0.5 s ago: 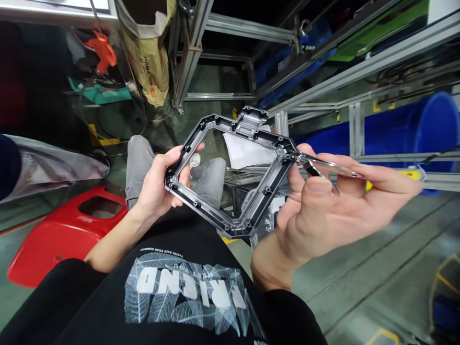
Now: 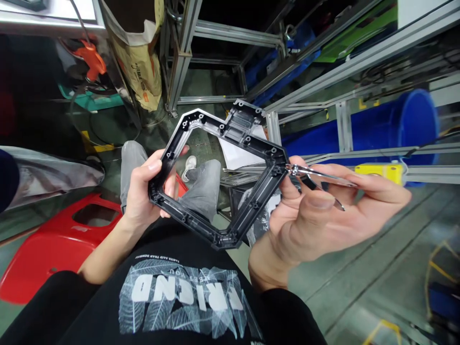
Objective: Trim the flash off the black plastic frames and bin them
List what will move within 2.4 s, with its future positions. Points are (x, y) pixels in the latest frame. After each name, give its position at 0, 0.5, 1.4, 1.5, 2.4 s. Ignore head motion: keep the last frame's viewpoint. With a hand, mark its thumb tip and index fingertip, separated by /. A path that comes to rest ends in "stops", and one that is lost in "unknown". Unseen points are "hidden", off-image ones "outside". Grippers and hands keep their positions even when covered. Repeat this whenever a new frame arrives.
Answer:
black plastic frame: (218, 177) (217, 176) (206, 181) (208, 188) (183, 205)
metal flush cutters: (318, 179) (319, 180) (291, 164) (285, 162) (252, 157)
left hand: (161, 156)/(187, 150) (159, 153)/(186, 150) (148, 190)/(181, 165) (150, 209)/(181, 171) (150, 298)/(172, 242)
right hand: (310, 180)/(364, 178) (313, 184)/(359, 181) (283, 168)/(319, 161) (275, 167)/(309, 160) (248, 159)/(268, 151)

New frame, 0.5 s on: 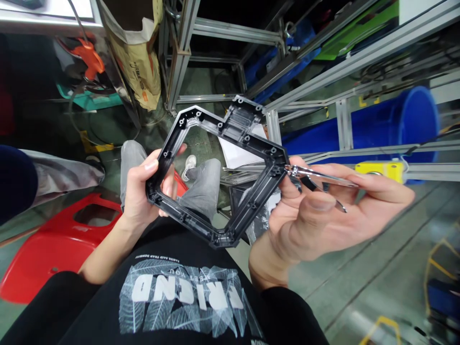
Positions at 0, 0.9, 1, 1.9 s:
black plastic frame: (216, 176) (205, 181) (207, 189) (182, 205)
metal flush cutters: (318, 180) (290, 164) (284, 162) (251, 157)
left hand: (158, 154)/(185, 150) (146, 191)/(180, 166) (148, 210)/(180, 172) (149, 299)/(171, 243)
right hand: (312, 184)/(358, 180) (282, 167)/(318, 160) (274, 166)/(308, 159) (248, 158)/(267, 150)

